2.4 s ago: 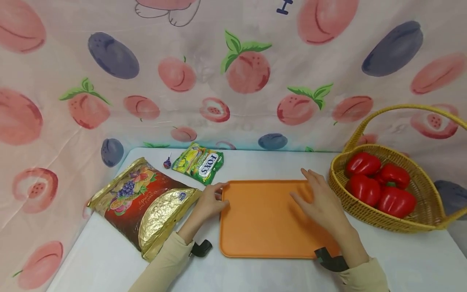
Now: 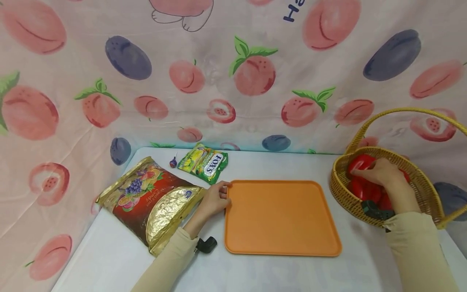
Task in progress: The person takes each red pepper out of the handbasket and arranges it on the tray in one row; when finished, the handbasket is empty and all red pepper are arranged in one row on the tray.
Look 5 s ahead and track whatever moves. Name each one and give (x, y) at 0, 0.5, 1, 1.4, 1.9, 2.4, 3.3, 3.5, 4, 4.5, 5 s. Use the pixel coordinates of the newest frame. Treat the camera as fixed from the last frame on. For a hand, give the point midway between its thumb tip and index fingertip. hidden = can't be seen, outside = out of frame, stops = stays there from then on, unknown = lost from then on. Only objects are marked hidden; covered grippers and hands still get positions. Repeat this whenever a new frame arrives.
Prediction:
red bell pepper: (364, 190) (364, 190) (362, 186) (361, 183) (363, 177) (365, 172) (360, 169) (360, 169) (356, 166) (341, 164) (318, 166)

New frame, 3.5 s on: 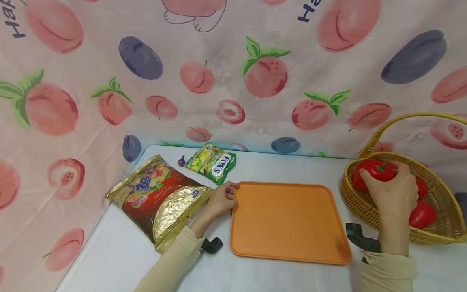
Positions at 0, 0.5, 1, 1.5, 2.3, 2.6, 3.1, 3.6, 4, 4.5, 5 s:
red bell pepper: (374, 175) (369, 172) (353, 170) (329, 170) (291, 175) (279, 177) (267, 182) (260, 184) (253, 187) (250, 187) (248, 187)
right hand: (378, 166) (375, 164) (357, 162) (330, 164) (292, 171) (280, 176) (267, 181) (261, 184) (253, 186) (251, 190) (251, 190)

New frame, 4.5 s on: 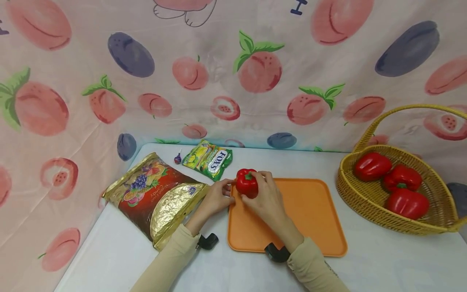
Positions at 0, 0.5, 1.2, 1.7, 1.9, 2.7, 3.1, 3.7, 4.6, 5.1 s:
right hand: (248, 186) (247, 186) (247, 184) (254, 180) (257, 179) (295, 166) (320, 160) (353, 160) (381, 166) (408, 172)

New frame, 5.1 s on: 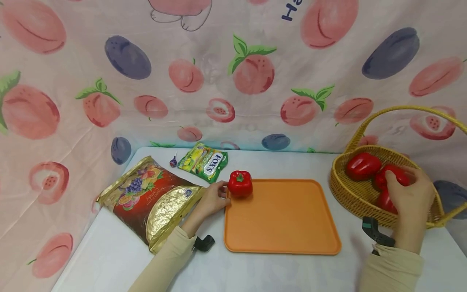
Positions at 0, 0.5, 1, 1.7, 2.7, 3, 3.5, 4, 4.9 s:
red bell pepper: (387, 202) (387, 202) (387, 202) (397, 203) (394, 198) (391, 197) (391, 190) (383, 181) (360, 167)
right hand: (396, 171) (413, 176) (408, 179) (400, 185) (405, 182) (403, 180) (403, 176) (391, 168) (351, 156)

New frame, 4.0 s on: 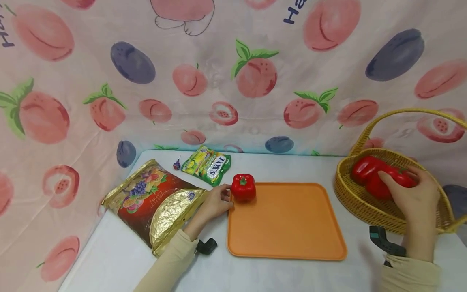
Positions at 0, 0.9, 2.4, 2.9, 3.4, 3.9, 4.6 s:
red bell pepper: (387, 182) (354, 169) (298, 174) (287, 177) (274, 183) (270, 185) (268, 186)
right hand: (397, 170) (356, 158) (295, 168) (285, 172) (272, 179) (267, 180) (267, 185)

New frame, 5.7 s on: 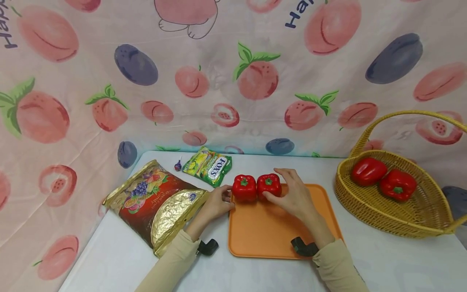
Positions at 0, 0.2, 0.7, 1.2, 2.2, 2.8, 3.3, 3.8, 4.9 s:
right hand: (270, 181) (273, 179) (284, 173) (296, 168) (326, 163) (343, 163) (353, 164) (360, 167) (378, 161)

